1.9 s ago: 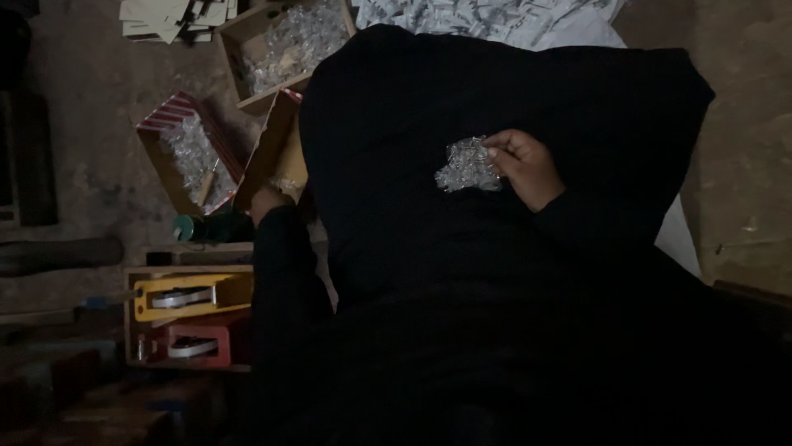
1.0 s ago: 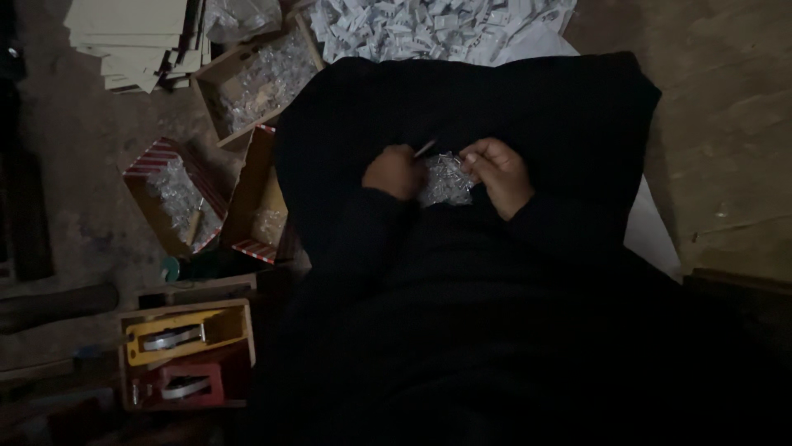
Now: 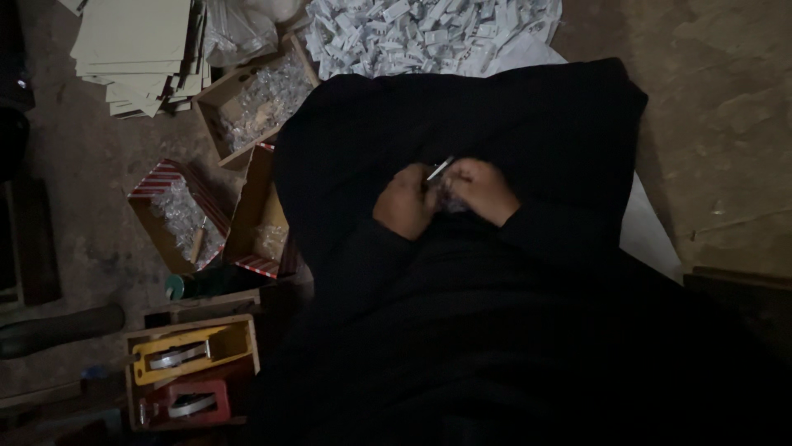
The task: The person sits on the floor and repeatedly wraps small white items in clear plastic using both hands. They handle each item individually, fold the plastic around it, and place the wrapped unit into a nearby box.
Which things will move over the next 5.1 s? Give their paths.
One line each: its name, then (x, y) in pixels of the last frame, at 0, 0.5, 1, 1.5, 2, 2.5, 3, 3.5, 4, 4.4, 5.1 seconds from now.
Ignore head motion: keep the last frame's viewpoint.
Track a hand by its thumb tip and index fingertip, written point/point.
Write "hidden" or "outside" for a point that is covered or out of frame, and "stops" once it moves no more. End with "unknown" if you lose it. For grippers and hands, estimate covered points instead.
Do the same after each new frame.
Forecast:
thin flat metal strip tool: (439, 170) (439, 182) (442, 173) (398, 166) (423, 173) (424, 171) (411, 171) (435, 182) (431, 179) (416, 171) (241, 210)
bunch of small clear plastic pieces: (448, 193) (448, 191) (442, 186) (430, 194) (437, 196) (439, 196) (431, 194) (432, 184) (435, 190) (433, 193) (436, 197)
left hand: (433, 189)/(429, 182) (429, 197)/(431, 189) (432, 185)/(428, 182) (401, 185)/(395, 178) (420, 192)/(425, 191) (420, 193)/(421, 189) (406, 192)/(403, 188) (424, 198)/(423, 191) (429, 202)/(427, 195) (403, 189)/(407, 187) (255, 215)/(242, 208)
right hand: (450, 181)/(445, 182) (458, 164)/(454, 166) (440, 179)/(436, 165) (432, 213)/(436, 213) (437, 192)/(434, 194) (440, 189)/(438, 191) (435, 192)/(437, 195) (433, 195)/(432, 199) (439, 195)/(438, 191) (445, 185)/(439, 168) (462, 165)/(463, 139)

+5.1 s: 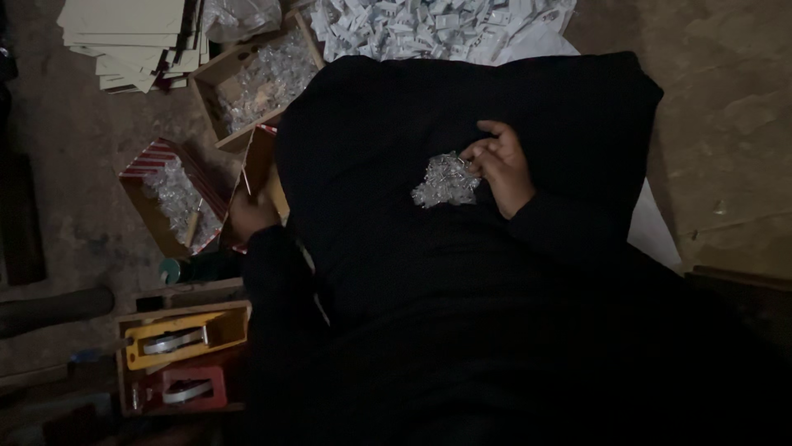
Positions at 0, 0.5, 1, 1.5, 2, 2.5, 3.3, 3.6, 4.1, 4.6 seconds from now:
thin flat metal strip tool: (246, 183) (436, 152) (433, 141) (434, 145) (437, 151) (434, 147) (449, 164) (442, 168) (449, 158) (448, 158)
left hand: (260, 189)/(247, 181) (426, 164)/(420, 157) (432, 165)/(438, 167) (437, 168)/(438, 170) (439, 176)/(438, 168) (437, 169)/(438, 173) (438, 181)/(441, 168) (433, 185)/(431, 179) (441, 172)/(433, 168) (435, 175)/(435, 169)
right hand: (478, 150)/(480, 123) (478, 150)/(472, 138) (453, 170)/(450, 163) (453, 170)/(451, 169) (456, 167)/(452, 169) (450, 172)/(448, 172) (467, 147)/(461, 154) (457, 158)/(453, 163) (449, 165)/(447, 172) (445, 184)/(445, 184)

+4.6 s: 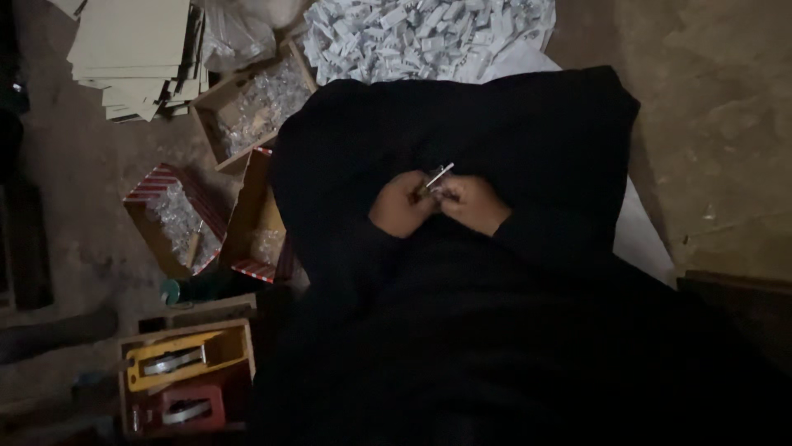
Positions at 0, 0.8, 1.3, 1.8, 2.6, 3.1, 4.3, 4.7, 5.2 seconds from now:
thin flat metal strip tool: (439, 175) (427, 167) (419, 170) (427, 175) (427, 164) (281, 172) (422, 171) (419, 165) (425, 170)
left hand: (427, 192)/(428, 186) (416, 182)/(410, 184) (410, 188)/(409, 184) (416, 193)/(417, 187) (425, 183)/(429, 182) (275, 175)/(266, 174) (420, 189)/(413, 187) (423, 194)/(427, 188) (427, 191)/(432, 193)
right hand: (439, 200)/(438, 200) (437, 198)/(443, 207) (440, 187)/(436, 190) (441, 186)/(439, 188) (439, 193)/(435, 196) (441, 194)/(434, 175) (464, 172)/(462, 148) (439, 192)/(436, 193) (445, 188)/(443, 197)

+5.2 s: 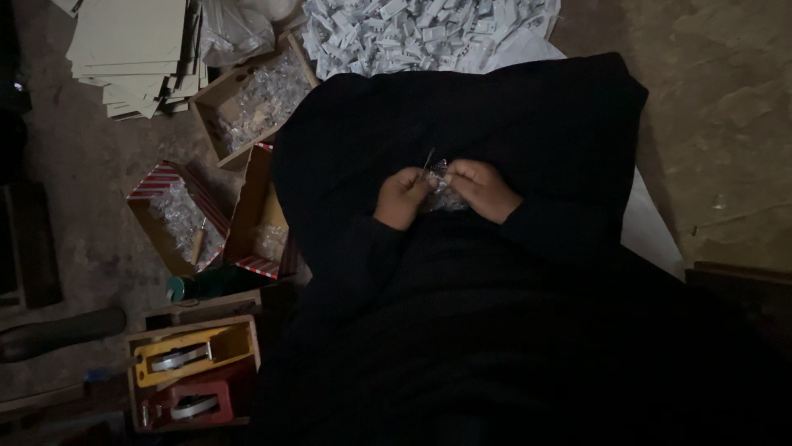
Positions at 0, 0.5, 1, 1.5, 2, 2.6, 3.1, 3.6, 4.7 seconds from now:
thin flat metal strip tool: (427, 161) (430, 168) (435, 170) (435, 174) (438, 177) (435, 172) (432, 168) (431, 169) (404, 156)
left hand: (429, 182)/(434, 184) (430, 189)/(433, 189) (426, 194)/(424, 191) (429, 192)/(427, 184) (427, 193)/(430, 181) (433, 194)/(425, 192) (431, 186)/(434, 189) (431, 190)/(432, 189) (403, 175)/(401, 174)
right hand: (447, 179)/(445, 188) (444, 177)/(442, 178) (445, 190)/(444, 189) (443, 189)/(439, 190) (457, 160)/(448, 167) (439, 183)/(437, 185) (440, 191)/(438, 162) (442, 186)/(440, 189) (440, 192)/(441, 195)

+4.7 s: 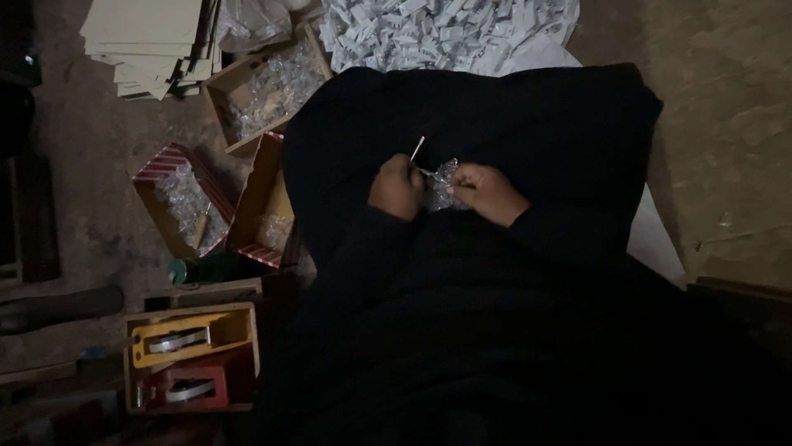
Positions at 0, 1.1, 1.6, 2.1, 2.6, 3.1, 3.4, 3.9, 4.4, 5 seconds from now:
thin flat metal strip tool: (417, 149) (247, 151) (305, 154) (362, 156) (419, 158) (401, 150) (408, 151) (407, 148) (407, 153) (424, 147)
bunch of small clear plastic pieces: (442, 186) (435, 190) (426, 186) (422, 182) (440, 174) (433, 167) (437, 166) (438, 170) (428, 170) (440, 172)
left hand: (414, 168)/(412, 167) (266, 161)/(251, 157) (269, 208)/(266, 209) (249, 155)/(240, 152) (417, 168)/(411, 169) (405, 174)/(406, 171) (403, 174)/(406, 171) (409, 170)/(409, 174) (413, 180)/(415, 178) (430, 170)/(432, 169)
right hand: (449, 188)/(450, 191) (448, 185)/(443, 179) (450, 179)/(445, 174) (446, 177)/(442, 173) (440, 230)/(413, 216) (444, 195)/(443, 180) (446, 191)/(450, 187) (431, 224)/(433, 227) (441, 166)/(442, 167) (442, 171)/(441, 173)

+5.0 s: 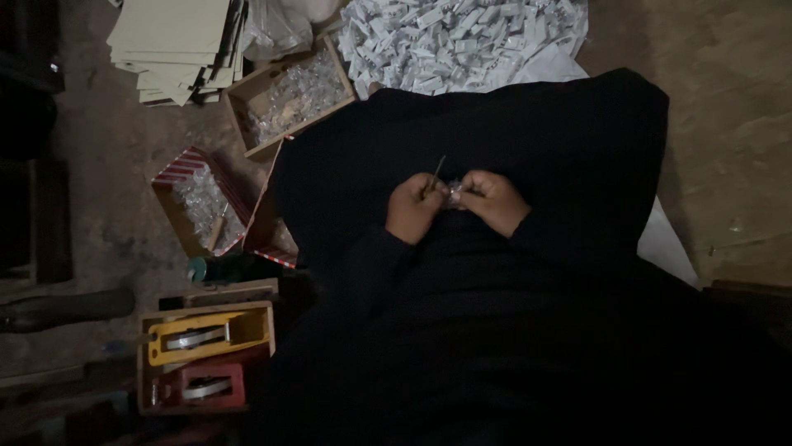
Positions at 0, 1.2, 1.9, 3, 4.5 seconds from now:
thin flat metal strip tool: (437, 170) (454, 194) (436, 180) (454, 187) (444, 178)
right hand: (454, 194)/(453, 195) (464, 183)/(459, 181) (462, 208)/(460, 192) (466, 181)/(460, 180) (456, 205)/(456, 205)

